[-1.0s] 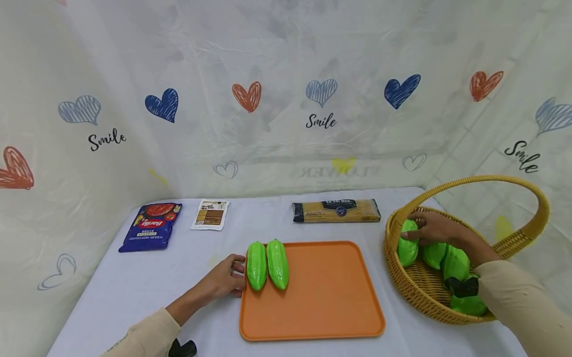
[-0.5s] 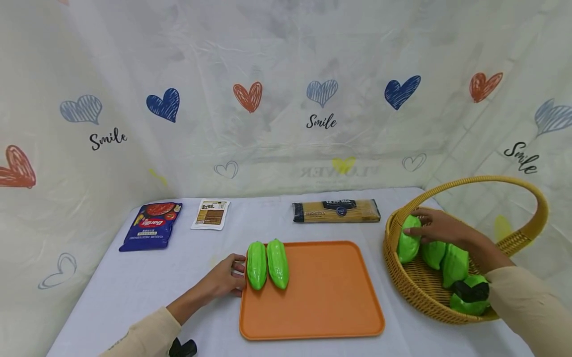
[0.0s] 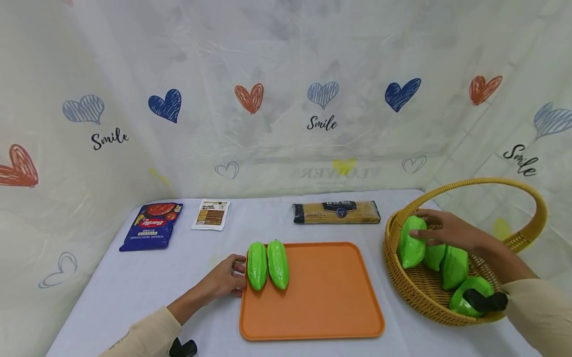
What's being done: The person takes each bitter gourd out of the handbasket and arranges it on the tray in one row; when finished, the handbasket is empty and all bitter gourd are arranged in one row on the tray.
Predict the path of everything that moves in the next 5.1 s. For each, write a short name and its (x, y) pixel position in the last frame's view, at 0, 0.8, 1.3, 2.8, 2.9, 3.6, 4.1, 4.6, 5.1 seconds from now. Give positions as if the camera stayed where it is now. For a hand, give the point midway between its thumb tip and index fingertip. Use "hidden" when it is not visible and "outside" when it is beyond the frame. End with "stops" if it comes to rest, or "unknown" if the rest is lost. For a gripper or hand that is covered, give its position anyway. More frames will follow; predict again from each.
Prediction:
green bitter gourd: (412, 243) (423, 264) (424, 275) (355, 278) (352, 278) (338, 279) (331, 276) (326, 276) (323, 273)
right hand: (422, 223) (426, 238) (426, 247) (356, 256) (353, 255) (340, 257) (333, 256) (329, 257) (325, 253)

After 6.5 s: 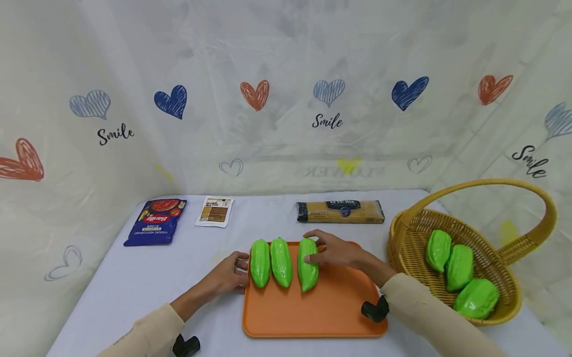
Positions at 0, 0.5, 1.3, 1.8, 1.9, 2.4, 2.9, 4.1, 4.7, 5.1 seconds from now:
right hand: (312, 247) (307, 246) (307, 245) (318, 244) (321, 244) (343, 246) (381, 254) (445, 223) (435, 224) (431, 228)

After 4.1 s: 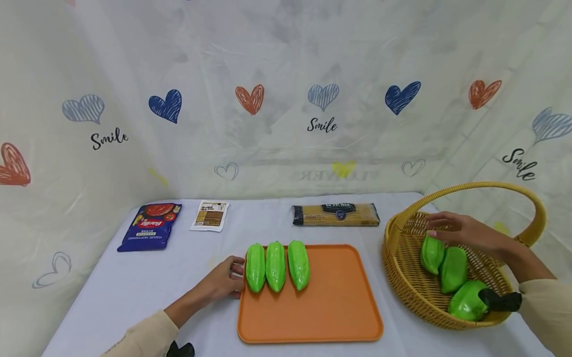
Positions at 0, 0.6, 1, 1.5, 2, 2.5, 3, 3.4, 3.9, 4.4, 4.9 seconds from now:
green bitter gourd: (433, 254) (433, 254) (425, 249) (421, 248) (421, 252) (419, 249) (423, 248) (426, 252) (429, 258) (433, 264) (433, 277)
right hand: (439, 225) (429, 227) (425, 230) (420, 236) (419, 238) (419, 234) (423, 231) (426, 232) (428, 236) (429, 241) (427, 251)

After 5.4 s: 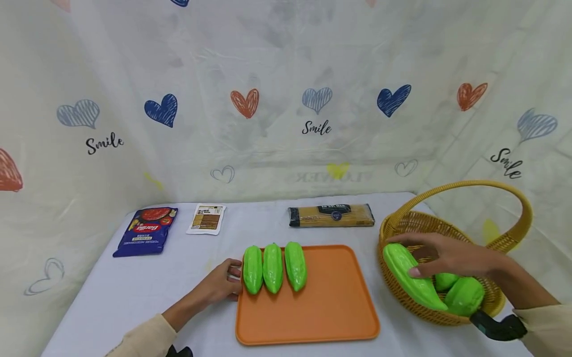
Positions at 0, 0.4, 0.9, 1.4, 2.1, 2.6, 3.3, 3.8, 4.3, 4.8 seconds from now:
green bitter gourd: (412, 278) (399, 278) (379, 276) (366, 276) (350, 276) (339, 276) (331, 276) (324, 272) (317, 267) (313, 266)
right hand: (407, 256) (395, 258) (377, 255) (362, 256) (348, 258) (340, 257) (332, 258) (325, 255) (318, 252) (314, 251)

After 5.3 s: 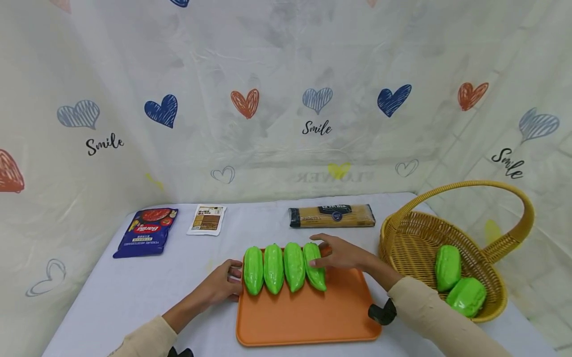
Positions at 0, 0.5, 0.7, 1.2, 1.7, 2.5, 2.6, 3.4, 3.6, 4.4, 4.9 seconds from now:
green bitter gourd: (448, 267) (448, 267) (448, 267) (448, 267) (448, 267) (448, 267) (451, 265) (448, 265) (442, 269) (427, 268) (426, 268)
right hand: (317, 251) (332, 252) (342, 255) (381, 263) (422, 253) (439, 236) (438, 236) (435, 234) (430, 234) (422, 251) (420, 252)

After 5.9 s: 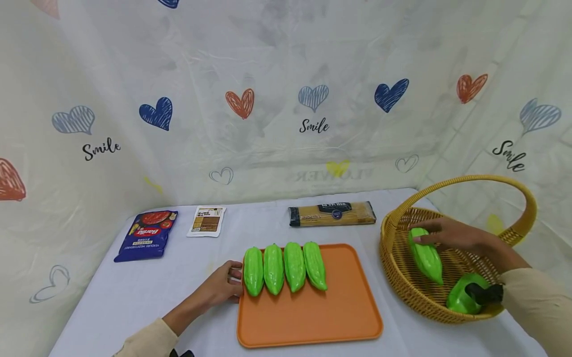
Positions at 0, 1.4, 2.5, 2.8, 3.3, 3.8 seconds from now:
green bitter gourd: (426, 256) (432, 259) (432, 276) (429, 281) (413, 286) (393, 286)
right hand: (421, 234) (428, 232) (431, 250) (425, 254) (410, 262) (391, 264)

